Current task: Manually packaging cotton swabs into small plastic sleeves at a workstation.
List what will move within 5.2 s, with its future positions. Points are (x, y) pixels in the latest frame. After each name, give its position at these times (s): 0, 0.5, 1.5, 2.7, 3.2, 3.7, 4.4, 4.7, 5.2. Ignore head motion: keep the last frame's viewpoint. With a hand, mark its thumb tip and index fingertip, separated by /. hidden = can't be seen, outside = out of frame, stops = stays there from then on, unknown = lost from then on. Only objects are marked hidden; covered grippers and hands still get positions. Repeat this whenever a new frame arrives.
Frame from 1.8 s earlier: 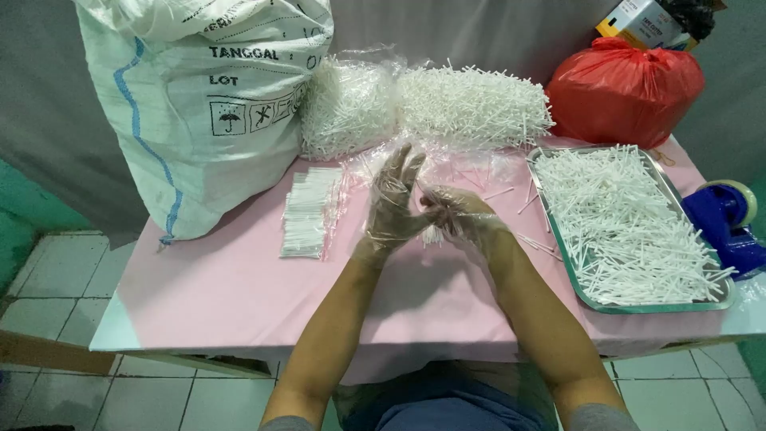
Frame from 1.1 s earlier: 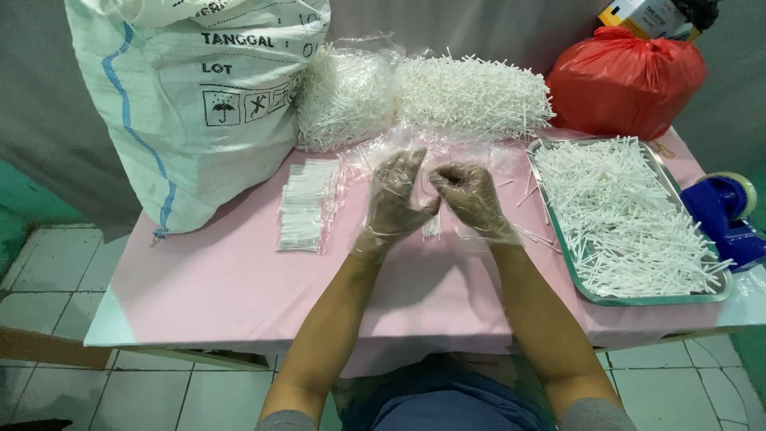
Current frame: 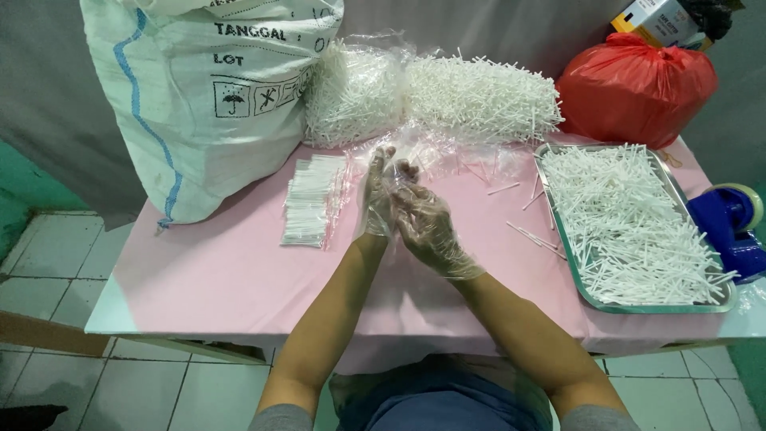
small clear plastic sleeve: (396, 183) (396, 183) (391, 178) (388, 180) (388, 179) (391, 180) (403, 178) (406, 178) (420, 187)
small bunch of white cotton swabs: hidden hidden (429, 209) (439, 207) (443, 191) (406, 179) (416, 181) (419, 181) (426, 184)
left hand: (381, 156)/(402, 159) (378, 160)/(398, 154) (372, 151)/(390, 150) (372, 159)/(391, 153) (371, 160)/(391, 153) (373, 180)/(389, 165) (379, 164)/(398, 152) (393, 162)/(400, 152) (401, 180)/(418, 174)
right hand: (397, 210)/(385, 191) (404, 206)/(388, 181) (423, 218)/(430, 221) (440, 220)/(438, 226) (438, 198)/(432, 195) (419, 192)/(412, 175) (429, 190)/(428, 185) (431, 190)/(430, 187) (425, 188)/(423, 182)

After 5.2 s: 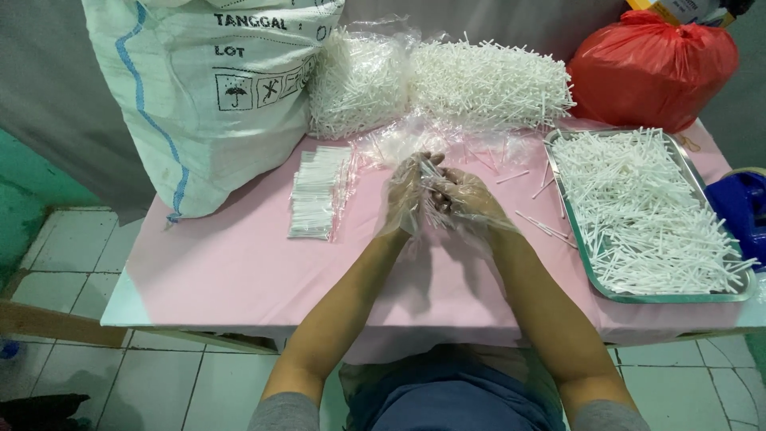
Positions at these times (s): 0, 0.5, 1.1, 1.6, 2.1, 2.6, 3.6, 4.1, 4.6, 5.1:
small bunch of white cotton swabs: (432, 174) (461, 171) (454, 177) (443, 180) hidden hidden hidden hidden hidden hidden
left hand: (407, 170)/(424, 164) (453, 202)/(436, 131) (452, 202)/(428, 181) (457, 203)/(434, 174) (453, 200)/(426, 167) (445, 202)/(422, 162) (435, 192)/(411, 149) (444, 203)/(424, 156) (445, 200)/(426, 158) (430, 182)/(407, 149)
right hand: (431, 178)/(429, 172) (465, 176)/(463, 167) (452, 179)/(445, 164) (444, 177)/(440, 172) (457, 162)/(461, 161) (442, 173)/(440, 173) (451, 192)/(446, 194) (445, 173)/(441, 165) (441, 171)/(436, 157) (438, 205)/(442, 205)

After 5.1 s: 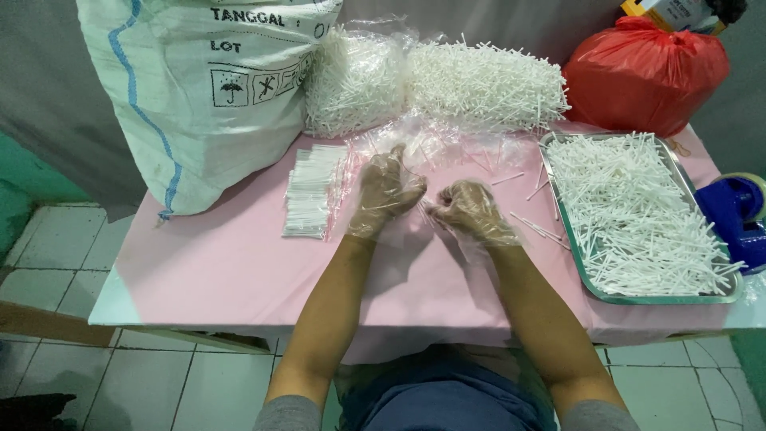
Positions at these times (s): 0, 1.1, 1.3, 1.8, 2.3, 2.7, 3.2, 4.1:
small clear plastic sleeve: (409, 171) (414, 174) (417, 176) (425, 179) (430, 182) (438, 189) (438, 193) (434, 182)
small cluster of loose cotton swabs: (432, 210) (443, 189) (452, 170) (437, 176) (437, 179) (444, 185) hidden hidden
left hand: (425, 184)/(402, 150) (430, 190)/(406, 152) (433, 192)/(409, 153) (440, 197)/(419, 159) (445, 202)/(429, 154) (447, 211)/(437, 167) (448, 223)/(436, 185) (448, 193)/(430, 164)
right hand: (433, 207)/(436, 207) (445, 200)/(444, 204) (455, 180)/(447, 187) (447, 178)/(435, 176) (447, 180)/(437, 185) (445, 185)/(437, 187) (456, 179)/(459, 192) (455, 157)/(441, 154)

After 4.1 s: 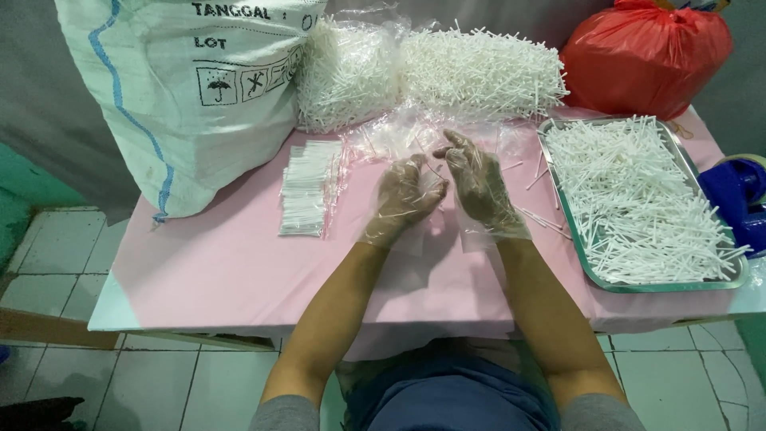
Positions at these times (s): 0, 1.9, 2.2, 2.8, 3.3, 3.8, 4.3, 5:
left hand: (445, 186)/(426, 158) (443, 196)/(425, 162) (448, 203)/(429, 162) (436, 187)/(417, 153) (429, 183)/(412, 152) (444, 194)/(428, 157) (445, 183)/(429, 155) (422, 170)/(398, 162)
right hand: (451, 150)/(436, 147) (447, 161)/(443, 164) (441, 171)/(442, 176) (445, 161)/(452, 139) (444, 180)/(446, 175) (441, 164)/(435, 157) (420, 167)/(438, 133) (443, 162)/(466, 127)

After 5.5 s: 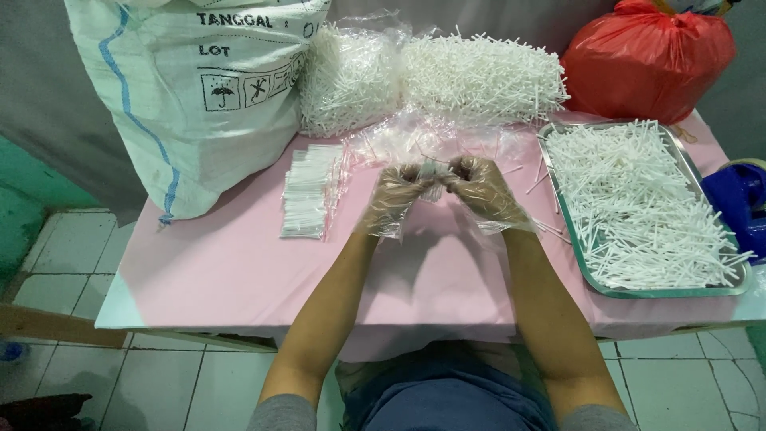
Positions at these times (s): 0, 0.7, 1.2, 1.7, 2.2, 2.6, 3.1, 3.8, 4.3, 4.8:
small clear plastic sleeve: (432, 178) (429, 174) (431, 173) (429, 187) (430, 191) (430, 193) (426, 194) (434, 195) (434, 191) (346, 181)
left hand: (423, 170)/(405, 161) (422, 171)/(410, 161) (418, 170)/(409, 158) (418, 170)/(411, 156) (419, 175)/(413, 157) (419, 178)/(413, 157) (421, 181)/(414, 155) (424, 186)/(415, 154) (421, 187)/(409, 150) (333, 175)/(326, 152)
right hand: (440, 170)/(440, 170) (434, 187)/(437, 180) (442, 184)/(438, 181) (441, 183)/(444, 158) (434, 181)/(439, 164) (434, 187)/(430, 169) (433, 197)/(420, 182) (453, 184)/(445, 175) (451, 177)/(453, 173) (367, 188)/(378, 178)

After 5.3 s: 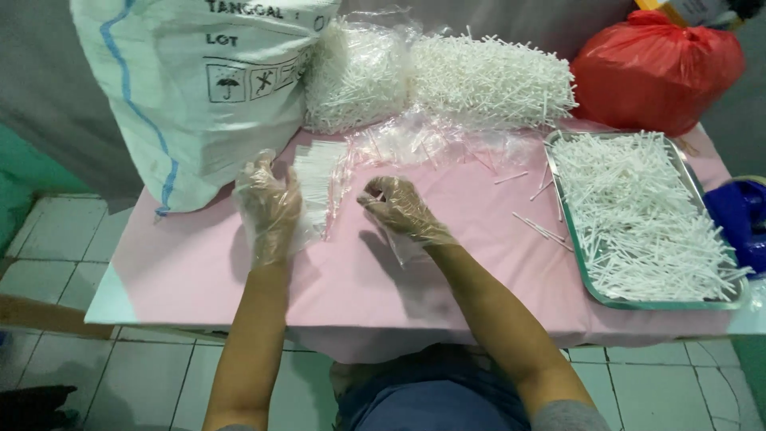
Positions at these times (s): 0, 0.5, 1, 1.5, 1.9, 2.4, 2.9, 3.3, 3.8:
large handful of white cotton swabs: hidden (592, 158) (613, 168) (646, 176) (682, 168) (702, 149) (599, 132) (522, 188) (550, 189)
left hand: (299, 176)/(281, 164) (465, 197)/(457, 168) (592, 211)/(589, 141) (623, 174)/(622, 168) (653, 164)/(644, 165) (662, 154)/(667, 144) (553, 148)/(565, 129) (496, 204)/(491, 187) (527, 211)/(517, 166)
right hand: (360, 194)/(363, 191) (567, 176)/(594, 147) (603, 191)/(630, 146) (635, 184)/(638, 163) (668, 191)/(672, 158) (685, 178)/(700, 135) (606, 136)/(607, 121) (548, 202)/(551, 163) (567, 202)/(553, 172)

